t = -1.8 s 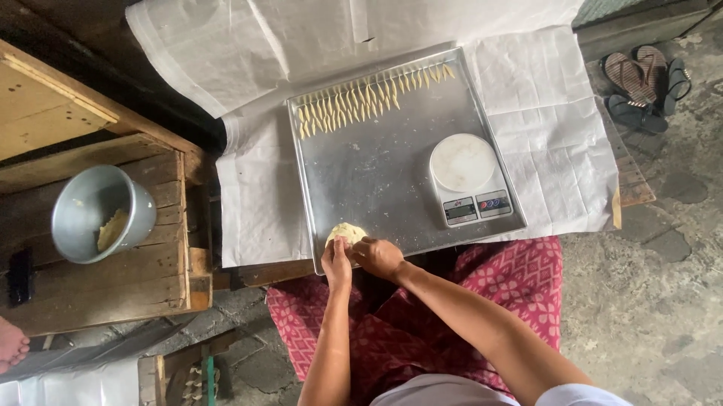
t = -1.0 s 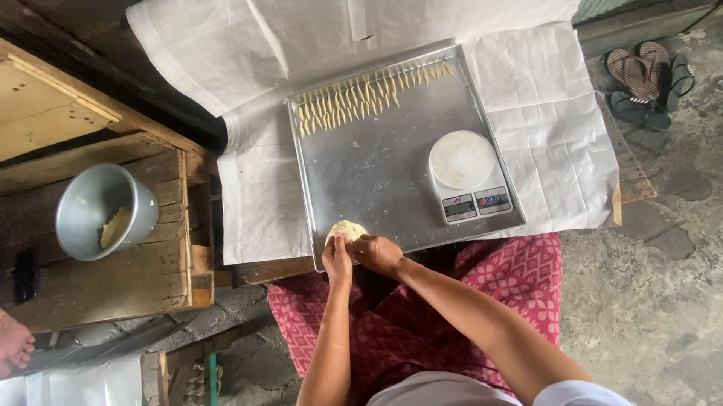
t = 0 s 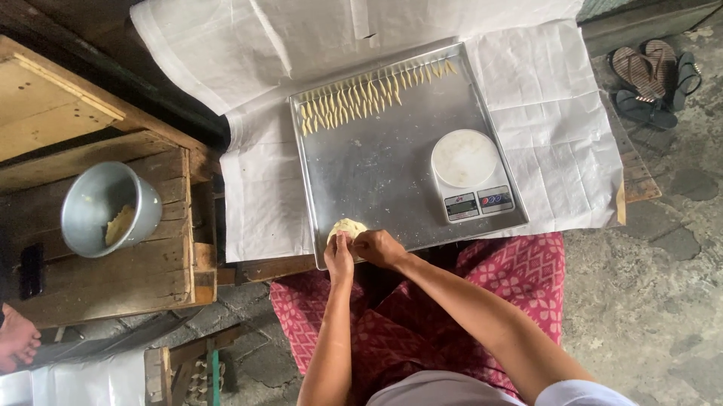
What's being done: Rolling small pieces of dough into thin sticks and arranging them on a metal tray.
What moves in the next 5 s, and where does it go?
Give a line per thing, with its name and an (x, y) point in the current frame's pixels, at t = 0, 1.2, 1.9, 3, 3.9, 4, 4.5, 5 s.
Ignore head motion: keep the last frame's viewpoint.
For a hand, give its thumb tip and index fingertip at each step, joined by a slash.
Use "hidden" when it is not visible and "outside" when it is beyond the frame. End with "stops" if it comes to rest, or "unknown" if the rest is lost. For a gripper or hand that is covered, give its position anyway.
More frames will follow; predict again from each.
left hand: (340, 230)/(350, 237) (375, 244)/(374, 241) (378, 244)/(377, 250) (383, 241)/(383, 245) (348, 246)/(353, 206) (346, 246)/(352, 208) (362, 246)/(364, 209) (351, 243)/(351, 205)
right hand: (358, 250)/(353, 247) (389, 252)/(377, 240) (378, 254)/(379, 245) (390, 244)/(387, 238) (366, 273)/(375, 230) (365, 275)/(373, 230) (364, 277)/(367, 228) (370, 283)/(370, 229)

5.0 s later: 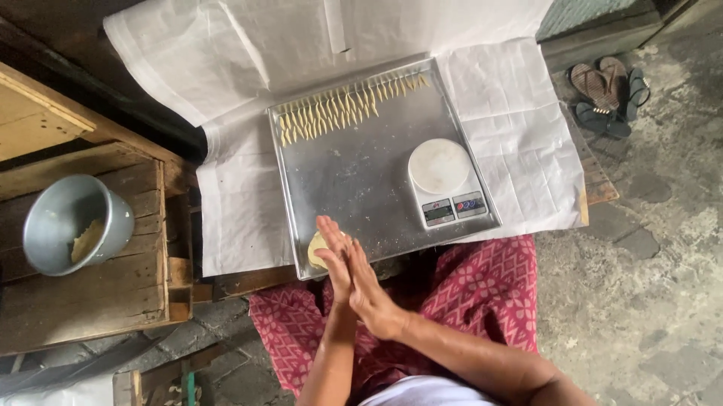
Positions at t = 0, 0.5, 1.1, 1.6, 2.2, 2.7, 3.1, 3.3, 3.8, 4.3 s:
small piece of dough: hidden hidden hidden hidden hidden hidden (338, 244) (343, 247) (360, 228) (365, 209)
left hand: (329, 250)/(327, 211) (345, 252)/(350, 222) (314, 241)/(351, 198) (312, 251)/(339, 210) (316, 255)/(330, 206) (308, 246)/(333, 207) (284, 237)/(325, 191) (293, 241)/(331, 197) (366, 231)/(369, 224) (359, 219)/(358, 215)
right hand: (349, 289)/(348, 234) (352, 285)/(349, 238) (360, 264)/(355, 217) (345, 294)/(350, 230) (340, 280)/(347, 228) (358, 226)/(352, 193) (355, 247)/(349, 232) (356, 252)/(351, 250) (371, 240)/(370, 236) (371, 219)/(370, 217)

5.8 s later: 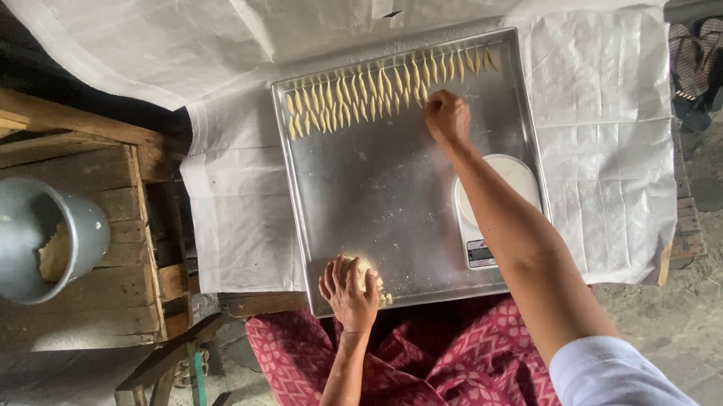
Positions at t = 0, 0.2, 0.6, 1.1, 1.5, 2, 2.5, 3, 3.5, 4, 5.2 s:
large lump of pale yellow dough: (358, 276) (361, 280) (357, 282) (359, 281) (357, 279) (357, 278) (358, 278) (357, 279) (348, 293) stops
small piece of dough: hidden hidden hidden hidden hidden hidden hidden hidden (397, 283) (386, 305) (417, 294)
left hand: (370, 271)/(358, 260) (369, 271)/(356, 257) (358, 279)/(356, 260) (357, 274)/(353, 261) (357, 271)/(352, 258) (358, 270)/(354, 257) (358, 268)/(354, 256) (357, 268)/(352, 255) (397, 303)/(394, 289) (384, 302)/(383, 295) (388, 308)/(386, 289)
right hand: (436, 108)/(429, 105) (429, 126)/(429, 125) (374, 278)/(373, 271) (384, 278)/(387, 277) (380, 281)/(379, 283) (373, 272)/(375, 276) (368, 283)/(373, 282) (377, 272)/(379, 270) (398, 285)/(399, 276) (385, 311)/(382, 304) (416, 297)/(418, 293)

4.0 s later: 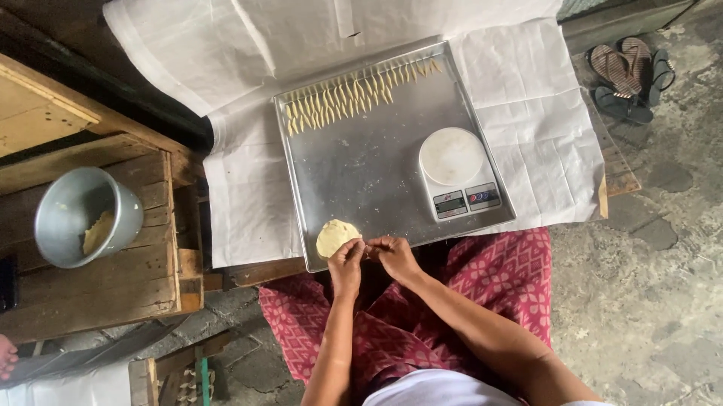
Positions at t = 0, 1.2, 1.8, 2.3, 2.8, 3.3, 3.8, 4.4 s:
small piece of dough: (367, 245) (390, 232) (445, 168) (451, 154) (457, 157) hidden hidden (366, 244)
left hand: (364, 242)/(364, 239) (369, 247)/(366, 232) (365, 246)/(364, 237) (363, 246)/(362, 236) (362, 245)/(360, 236) (348, 241)/(345, 234) (350, 241)/(347, 234) (363, 242)/(365, 241)
right hand: (366, 248)/(363, 244) (389, 233)/(392, 233) (447, 163)/(442, 174) (452, 154)/(453, 151) (451, 157)/(453, 152) (363, 244)/(367, 246) (359, 241)/(371, 244) (369, 246)/(367, 246)

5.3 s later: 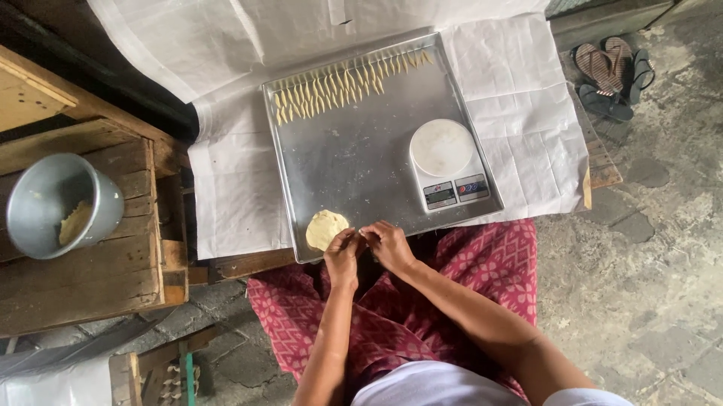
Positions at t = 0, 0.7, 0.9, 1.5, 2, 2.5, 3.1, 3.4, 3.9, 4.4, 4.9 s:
small piece of dough: (358, 231) (360, 235) (365, 232) (379, 221) (390, 212) (439, 149) (434, 147) (434, 147) (434, 147) (434, 148) hidden
left hand: (357, 234)/(354, 231) (359, 232)/(363, 238) (362, 232)/(365, 238) (367, 241)/(366, 239) (358, 230)/(361, 230) (342, 230)/(346, 230) (352, 234)/(352, 231) (353, 235)/(352, 233) (355, 239)/(355, 236) (356, 239)/(355, 235) (372, 236)/(373, 233)
right hand: (365, 236)/(360, 231) (363, 237)/(364, 236) (373, 235)/(365, 231) (374, 245)/(368, 239) (393, 215)/(389, 213) (441, 151)/(441, 146) (397, 225)/(394, 225) (398, 222)/(394, 222) (400, 211)/(396, 207) (436, 150)/(433, 148) (385, 228)/(387, 224)

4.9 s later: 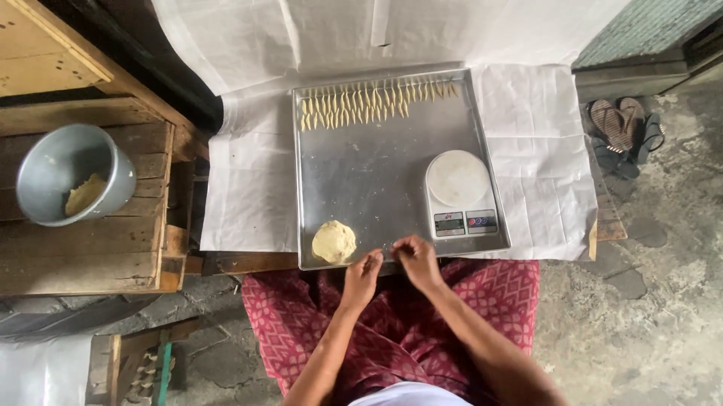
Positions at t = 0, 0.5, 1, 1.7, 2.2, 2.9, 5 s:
left hand: (380, 255)/(380, 252) (376, 258)/(367, 246) (390, 271)/(377, 242) (330, 248)/(338, 207) (320, 248)/(329, 212) (346, 257)/(335, 220) (318, 240)/(357, 203)
right hand: (393, 249)/(395, 246) (380, 269)/(382, 266) (387, 216)/(390, 202) (366, 255)/(370, 224) (351, 292)/(362, 246) (364, 281)/(360, 228) (377, 243)/(365, 210)

